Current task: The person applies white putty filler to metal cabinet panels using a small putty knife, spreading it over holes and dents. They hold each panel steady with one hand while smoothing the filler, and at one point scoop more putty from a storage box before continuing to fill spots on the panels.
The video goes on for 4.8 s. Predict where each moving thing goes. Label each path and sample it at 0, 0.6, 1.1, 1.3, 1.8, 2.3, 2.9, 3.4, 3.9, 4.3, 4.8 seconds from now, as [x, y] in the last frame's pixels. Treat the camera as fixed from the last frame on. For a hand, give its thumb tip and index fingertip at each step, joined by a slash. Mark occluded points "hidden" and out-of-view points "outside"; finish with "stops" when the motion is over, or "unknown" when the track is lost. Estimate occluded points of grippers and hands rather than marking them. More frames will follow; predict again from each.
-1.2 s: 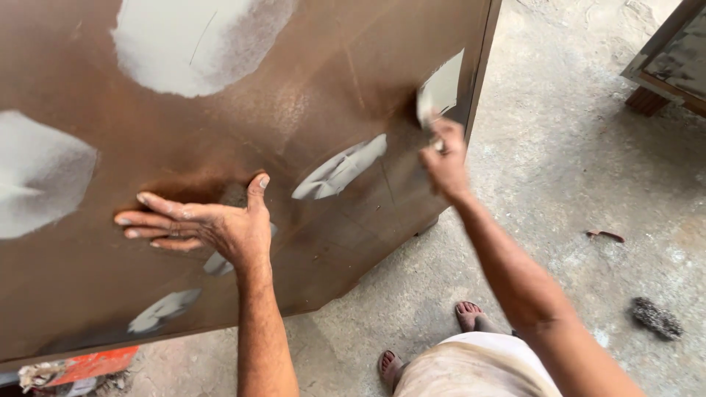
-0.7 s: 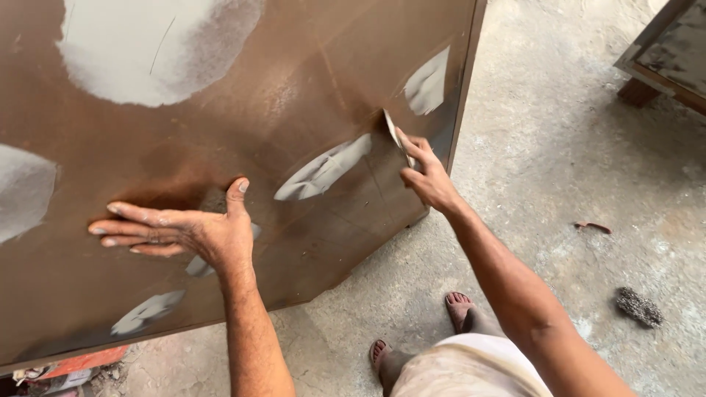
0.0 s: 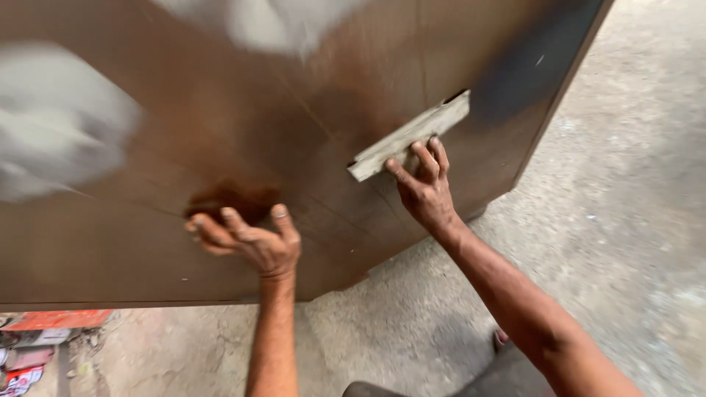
flat metal putty knife: [409, 136] [415, 112] [322, 178] [355, 197] [277, 206] [266, 237] [233, 203] [509, 145] [505, 63] [548, 31] [517, 50]
left hand: [278, 206]/[223, 206] [274, 218]/[221, 213] [291, 234]/[228, 220] [291, 245]/[234, 223] [286, 253]/[230, 236] [273, 268]/[234, 254] [277, 269]/[226, 261] [347, 222]/[280, 226] [347, 214]/[273, 225] stops
right hand: [408, 182]/[389, 169] [407, 139]/[420, 88] [341, 220]/[306, 206] [359, 210]/[341, 198] [288, 232]/[278, 203] [278, 262]/[244, 248] [296, 233]/[254, 223] [490, 171]/[493, 141] [490, 111]/[477, 77] [527, 80]/[561, 24] [503, 75]/[531, 16]

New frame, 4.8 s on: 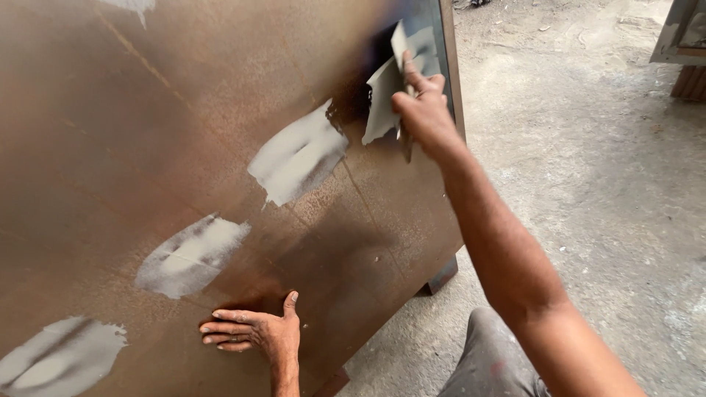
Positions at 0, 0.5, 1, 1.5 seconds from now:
flat metal putty knife: [404, 83] [418, 162] [363, 113] [463, 224]
right hand: [400, 103]/[405, 57] [419, 176]/[416, 149] [384, 146]/[379, 119] [456, 231]/[460, 193]

